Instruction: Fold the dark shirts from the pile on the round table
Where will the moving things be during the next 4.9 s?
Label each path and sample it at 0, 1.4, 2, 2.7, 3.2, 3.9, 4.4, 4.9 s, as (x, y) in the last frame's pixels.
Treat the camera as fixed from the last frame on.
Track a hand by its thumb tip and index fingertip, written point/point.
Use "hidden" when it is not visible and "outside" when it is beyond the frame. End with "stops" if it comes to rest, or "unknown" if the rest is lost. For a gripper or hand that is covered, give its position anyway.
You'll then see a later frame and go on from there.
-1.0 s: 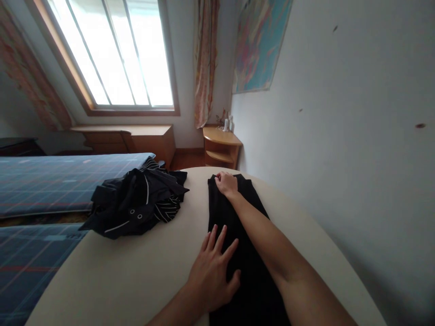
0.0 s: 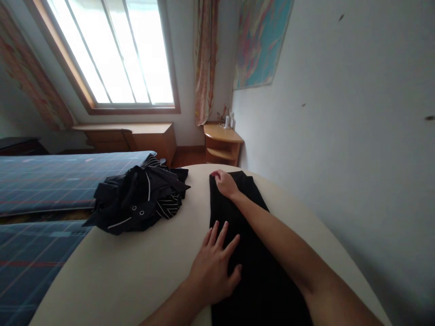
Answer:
black collared shirt: (248, 246) (260, 290) (260, 290) (260, 290) (260, 290) (260, 290) (260, 290) (255, 287)
left hand: (236, 269)/(240, 236) (228, 228)/(229, 210) outside outside outside outside outside outside
right hand: (216, 176)/(211, 175) (237, 221)/(234, 207) (250, 269)/(235, 250) (250, 257)/(247, 257) (245, 264)/(237, 240) (244, 263)/(239, 236) (245, 265)/(237, 242) (246, 254)/(240, 253)

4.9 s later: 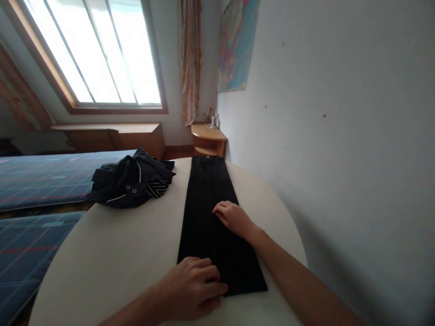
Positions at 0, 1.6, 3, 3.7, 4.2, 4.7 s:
right hand: (217, 213)/(213, 214) (214, 176)/(212, 173) (225, 298)/(215, 271) (225, 295)/(219, 281) (223, 289)/(221, 292) (220, 287)/(217, 280)

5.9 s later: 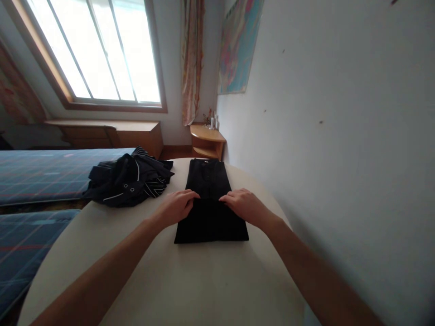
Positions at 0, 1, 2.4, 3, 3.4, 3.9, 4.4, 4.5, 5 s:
black collared shirt: (210, 210) (208, 241) (206, 224) (208, 241) (207, 255) (208, 253) (208, 232) stops
left hand: (192, 200)/(200, 199) (190, 252)/(198, 239) (198, 202)/(200, 199) (193, 225)/(197, 219) (185, 243)/(191, 239) (181, 229)/(185, 229) (186, 175)/(187, 175) (186, 175)/(188, 174) (187, 187)/(188, 183)
right hand: (227, 203)/(221, 203) (220, 250)/(216, 239) (216, 200)/(213, 199) (217, 222)/(213, 218) (223, 240)/(218, 236) (229, 228)/(227, 228) (227, 175)/(223, 175) (225, 175)/(221, 174) (221, 187)/(220, 183)

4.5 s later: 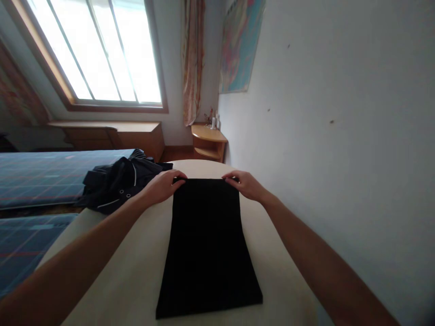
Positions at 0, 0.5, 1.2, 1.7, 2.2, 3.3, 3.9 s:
black collared shirt: (208, 243) (208, 241) (208, 238) (208, 238) (210, 221) (206, 194) (204, 193)
left hand: (185, 181)/(187, 180) (186, 192)/(188, 187) (183, 192)/(185, 189) (203, 206)/(198, 193) (212, 223)/(206, 204) (206, 216)/(212, 204) (204, 214)/(213, 207)
right hand: (226, 180)/(222, 180) (223, 192)/(221, 187) (221, 185)/(223, 183) (205, 201)/(203, 192) (216, 193)/(220, 186) (237, 190)/(234, 186) (240, 205)/(234, 199)

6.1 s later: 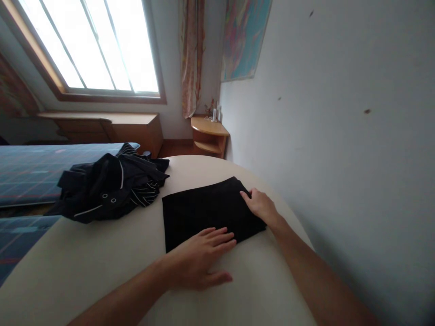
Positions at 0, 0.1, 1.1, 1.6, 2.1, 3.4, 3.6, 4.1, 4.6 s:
black collared shirt: (211, 212) (215, 218) (216, 222) (217, 222) (221, 223) (213, 221) (206, 227) (207, 228) (197, 234)
left hand: (230, 276)/(238, 239) (213, 233)/(218, 211) (204, 217)/(204, 197) (207, 216)/(209, 201) (225, 239)/(225, 212) (172, 206)/(177, 203) (168, 205)/(173, 201) (163, 199)/(167, 194) (174, 204)/(173, 193)
right hand: (242, 192)/(249, 197) (242, 192)/(247, 194) (246, 191)/(248, 190) (245, 192)/(248, 191) (246, 192)/(248, 191) (229, 174)/(233, 170) (208, 181)/(213, 178) (173, 220)/(171, 218) (181, 231)/(180, 222)

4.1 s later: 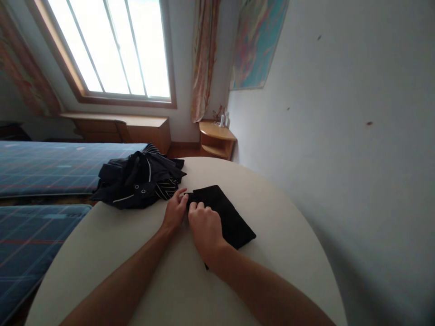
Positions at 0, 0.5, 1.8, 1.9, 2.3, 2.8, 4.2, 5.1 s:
black collared shirt: (226, 219) (215, 225) (223, 238) (222, 239) (221, 238) (221, 236) (221, 225) (262, 184)
left hand: (187, 193)/(188, 189) (194, 199)/(192, 189) (216, 216)/(219, 203) (218, 220)/(223, 203) (218, 220)/(217, 203) (208, 211)/(213, 201) (202, 204)/(209, 200) (200, 211)/(202, 201)
right hand: (198, 210)/(194, 209) (205, 219)/(202, 213) (220, 223)/(219, 210) (217, 226)/(218, 207) (219, 231)/(225, 205) (217, 240)/(212, 217) (215, 259)/(201, 241) (247, 189)/(246, 183)

